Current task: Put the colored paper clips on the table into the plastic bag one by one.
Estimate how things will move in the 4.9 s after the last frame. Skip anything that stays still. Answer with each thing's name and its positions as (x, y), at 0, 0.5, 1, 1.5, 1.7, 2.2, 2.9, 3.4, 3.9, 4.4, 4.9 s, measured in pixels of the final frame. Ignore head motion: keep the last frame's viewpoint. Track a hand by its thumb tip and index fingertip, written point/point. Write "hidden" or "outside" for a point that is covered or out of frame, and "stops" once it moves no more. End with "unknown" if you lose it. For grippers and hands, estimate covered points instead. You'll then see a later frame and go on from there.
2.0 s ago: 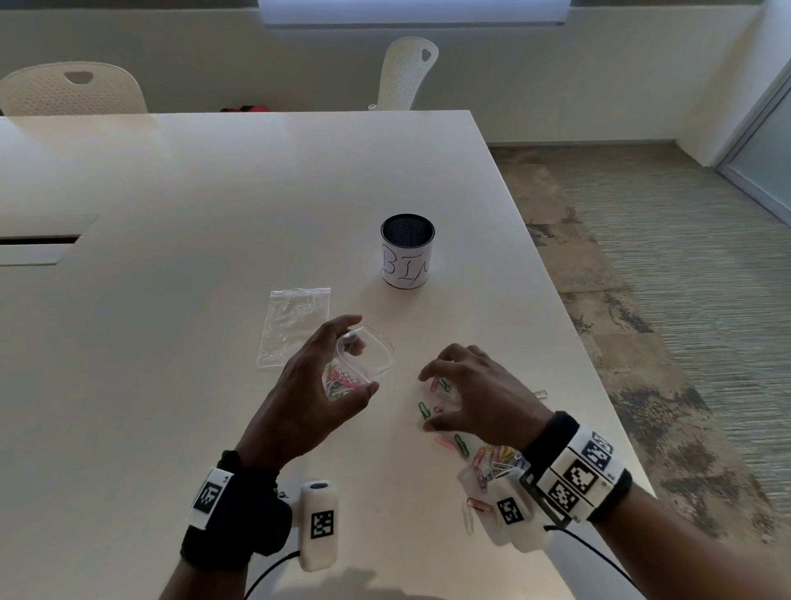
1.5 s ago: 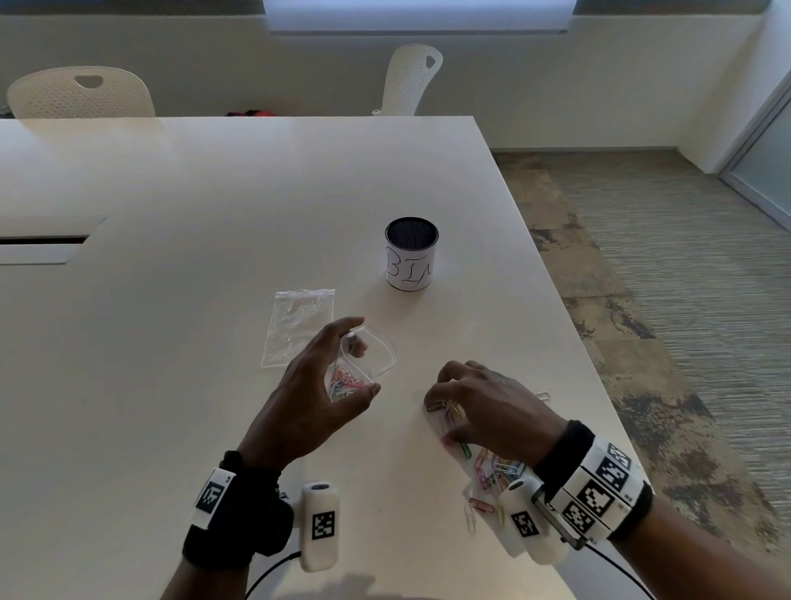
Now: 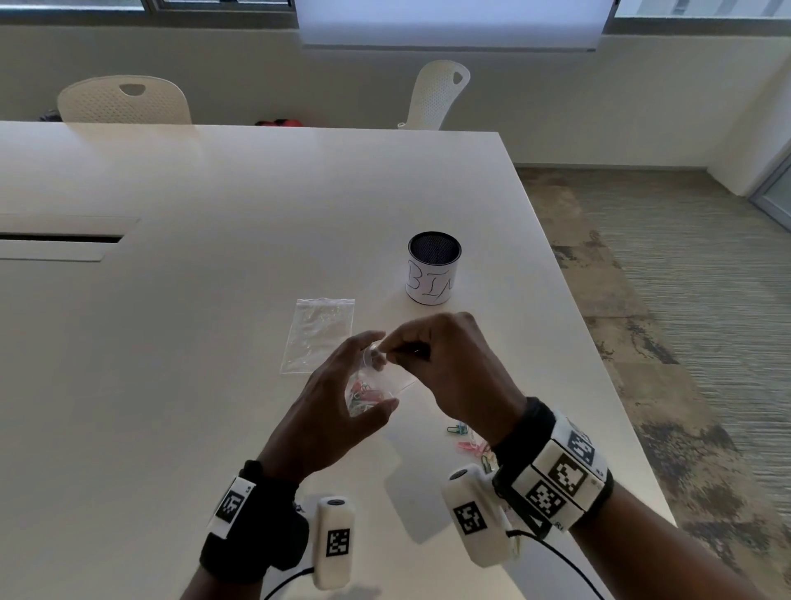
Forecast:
clear zip bag with paper clips: (374, 382) (391, 376) (400, 379) (397, 378) (397, 377) (395, 379) (381, 381) (389, 375) stops
second pinch of colored paper clips: hidden (499, 441) (499, 441) (480, 435) (474, 433) (480, 412) (382, 361) hidden hidden hidden hidden
pinch of blue, yellow and pink paper clips: hidden (462, 426) (462, 426) (462, 426) (462, 426) (462, 426) (462, 426) (462, 426) (460, 432) (473, 441) (468, 431)
left hand: (393, 403)/(382, 336) (401, 401)/(394, 335) (405, 402)/(399, 363) (403, 408)/(392, 353) (402, 408)/(389, 347) (399, 410)/(387, 344) (396, 403)/(383, 338) (406, 403)/(392, 348) stops
right hand: (390, 356)/(383, 349) (524, 368)/(521, 364) (539, 417)/(522, 411) (471, 460)/(464, 417) (478, 435)/(470, 428) (480, 406)/(476, 402) (392, 380)/(378, 368) (428, 359)/(415, 335) (448, 449)/(437, 427) (470, 474)/(451, 431) (474, 434)/(467, 436)

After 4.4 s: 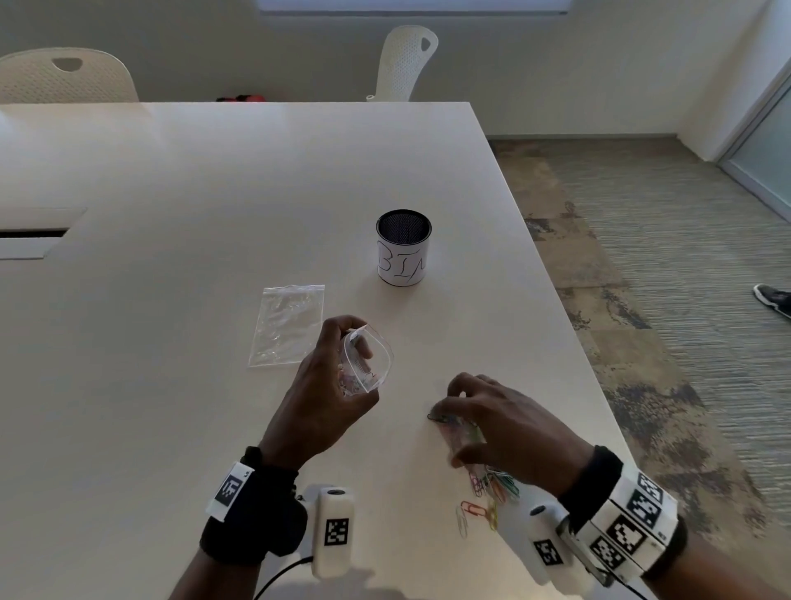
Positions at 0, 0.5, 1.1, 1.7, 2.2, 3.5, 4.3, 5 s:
clear zip bag with paper clips: (363, 361) (362, 365) (364, 366) (361, 366) (386, 383) (382, 375) (376, 374) (380, 369)
pinch of blue, yellow and pink paper clips: (447, 423) (442, 413) (398, 350) hidden hidden hidden hidden hidden
bunch of mixed-color paper clips: (497, 467) (497, 467) (497, 467) (497, 467) (510, 470) (461, 395) (384, 355) hidden
left hand: (377, 390)/(365, 333) (374, 392)/(365, 333) (378, 394)/(366, 331) (374, 392)/(364, 332) (394, 414)/(389, 350) (392, 405)/(387, 342) (392, 403)/(381, 338) (387, 399)/(381, 335)
right hand: (447, 456)/(427, 414) (449, 416)/(442, 418) (403, 354)/(403, 347) (459, 356)/(456, 347) (500, 514)/(510, 423) (465, 395)/(462, 386) (400, 357)/(387, 348) (435, 446)/(428, 411)

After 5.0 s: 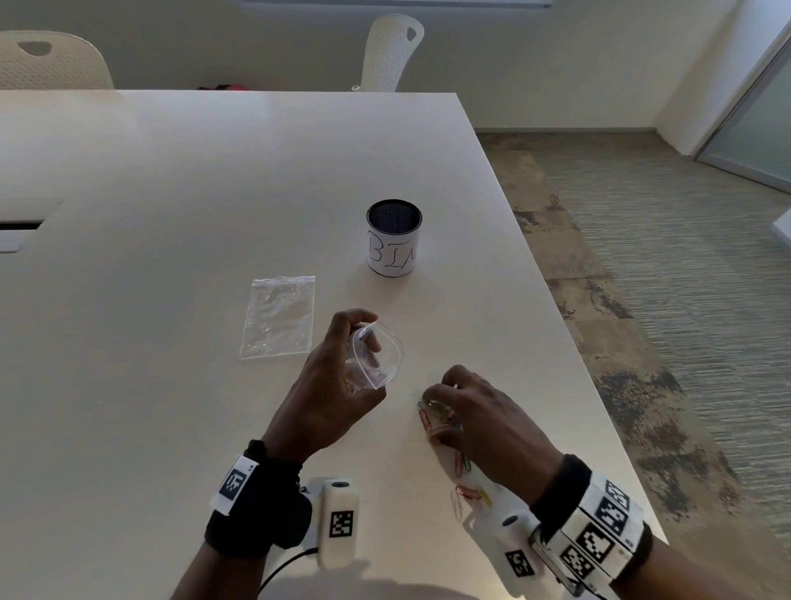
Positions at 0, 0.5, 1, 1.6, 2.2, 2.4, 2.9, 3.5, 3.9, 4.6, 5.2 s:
pinch of green paper clips: (438, 409) (444, 408) (413, 355) hidden hidden hidden hidden hidden hidden hidden hidden
small bunch of colored paper clips: (464, 461) (464, 461) (464, 461) (464, 461) (472, 466) (467, 456) (427, 412) (431, 375) (383, 354) hidden hidden
right hand: (429, 432)/(421, 398) (445, 404)/(445, 413) (413, 351)/(415, 345) (423, 355)/(420, 345) (452, 523)/(481, 452) (446, 480)/(466, 430) (434, 406)/(427, 401) (441, 367)/(436, 365) (393, 346)/(388, 336) (428, 379)/(422, 333) (426, 402)/(426, 400)

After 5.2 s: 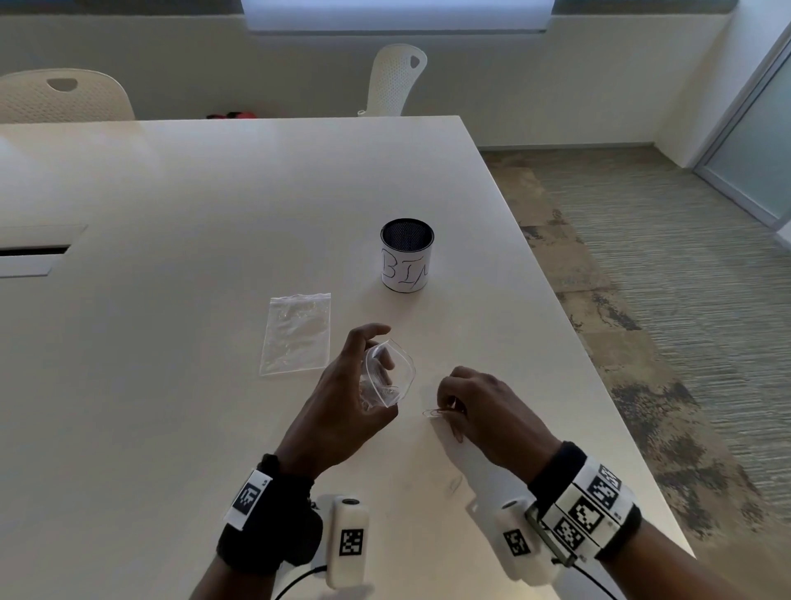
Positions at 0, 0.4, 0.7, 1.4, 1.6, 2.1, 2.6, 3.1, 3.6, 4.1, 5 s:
pinch of yellow and orange paper clips: (440, 411) (465, 390) (456, 431) (449, 397) (422, 367) (392, 384) hidden hidden hidden hidden hidden
red paper clip: (455, 434) (455, 434) (455, 434) (455, 434) (455, 434) (455, 434) (449, 438) (448, 409) (446, 382) (384, 363) hidden
white paper clip: (454, 486) (454, 486) (454, 486) (454, 486) (454, 486) (454, 486) (454, 490) (437, 438) (442, 380) hidden hidden
right hand: (445, 415)/(445, 413) (470, 388)/(461, 388) (456, 439)/(460, 439) (457, 397)/(452, 400) (424, 366)/(424, 364) (412, 351)/(399, 343) (450, 490)/(441, 436) (444, 427)/(444, 434) (449, 380)/(453, 384) (397, 361)/(383, 352) (449, 427)/(449, 422)

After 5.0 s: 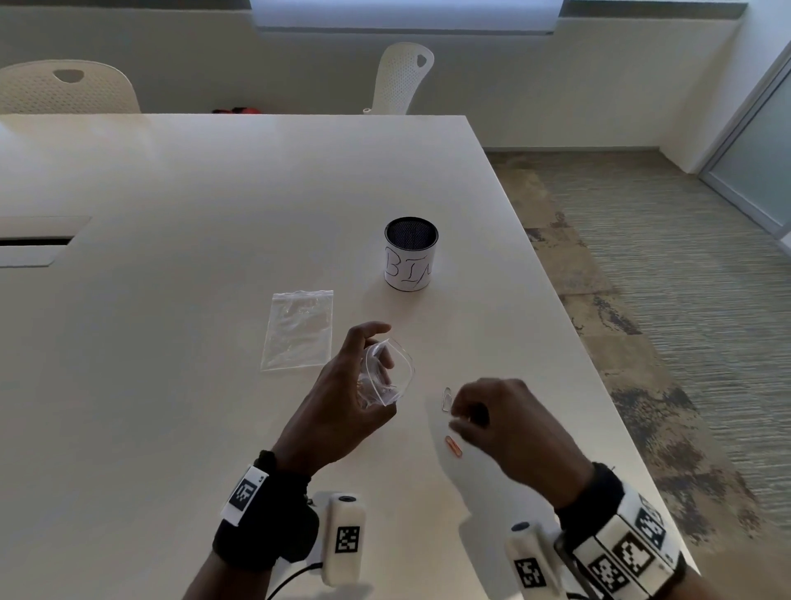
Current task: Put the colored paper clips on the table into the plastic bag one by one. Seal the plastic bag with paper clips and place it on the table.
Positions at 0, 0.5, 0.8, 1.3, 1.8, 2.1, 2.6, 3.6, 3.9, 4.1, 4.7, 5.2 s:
clear zip bag with paper clips: (384, 375) (386, 376) (387, 376) (385, 373) (381, 373) (388, 374) (386, 370) (379, 373) (373, 374) (367, 378) (367, 374) (361, 379)
orange paper clip: (454, 445) (442, 414) (436, 398) (425, 369) hidden hidden hidden hidden hidden hidden hidden hidden
left hand: (395, 402)/(390, 332) (395, 404)/(391, 333) (394, 403)/(392, 334) (397, 400)/(392, 330) (394, 400)/(387, 330) (397, 402)/(392, 330) (395, 400)/(390, 328) (397, 399)/(388, 328) (392, 401)/(375, 325) (383, 406)/(378, 337) (364, 403)/(365, 386) (323, 381)/(326, 377)
right hand: (449, 427)/(450, 422) (447, 438)/(441, 425) (453, 447)/(447, 439) (423, 363)/(420, 359) (449, 363)/(434, 357) (453, 407)/(443, 412) (452, 396)/(445, 397) (390, 358)/(392, 331) (387, 337)/(390, 338) (380, 336)/(387, 332) (385, 333)/(378, 325) (403, 347)/(386, 323)

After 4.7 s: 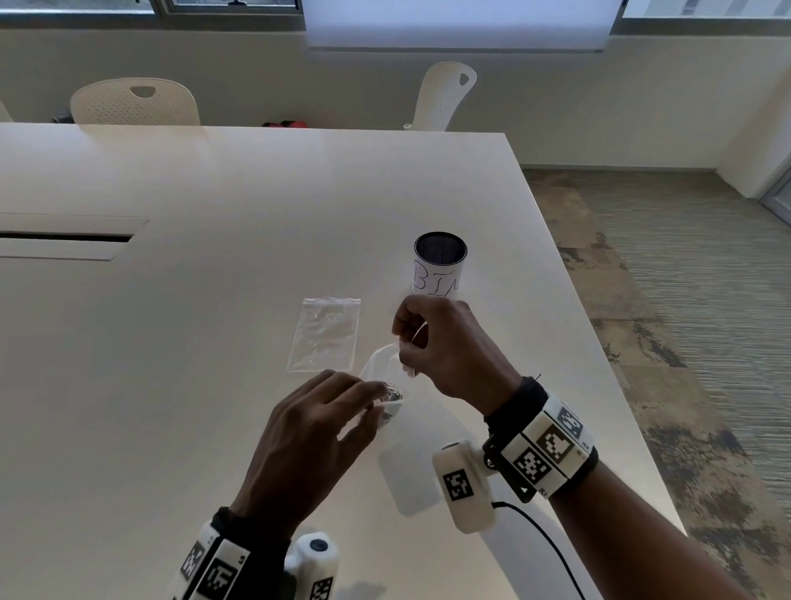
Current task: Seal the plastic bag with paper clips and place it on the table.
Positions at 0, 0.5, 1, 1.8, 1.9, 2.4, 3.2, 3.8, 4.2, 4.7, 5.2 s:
clear zip bag with paper clips: (386, 384) (379, 388) (368, 397) (408, 391) (414, 404) (418, 433) (416, 436) (416, 437) (420, 432) (418, 423) (416, 401)
left hand: (380, 412)/(382, 395) (342, 387)/(346, 383) (374, 433)/(367, 380) (404, 413)/(399, 385) (399, 404)/(394, 376) (406, 393)/(403, 381) (408, 395)/(407, 387) (408, 396)/(408, 391) (402, 397)/(398, 392) (394, 392)/(387, 399) (392, 372)/(389, 367)
right hand: (406, 344)/(400, 337) (422, 360)/(408, 335) (367, 374)/(367, 371) (426, 399)/(433, 394) (427, 420)/(430, 413) (434, 390)/(434, 381) (423, 391)/(424, 392) (438, 386)/(440, 389) (419, 392)/(420, 387) (431, 387)/(429, 378) (411, 430)/(403, 404)

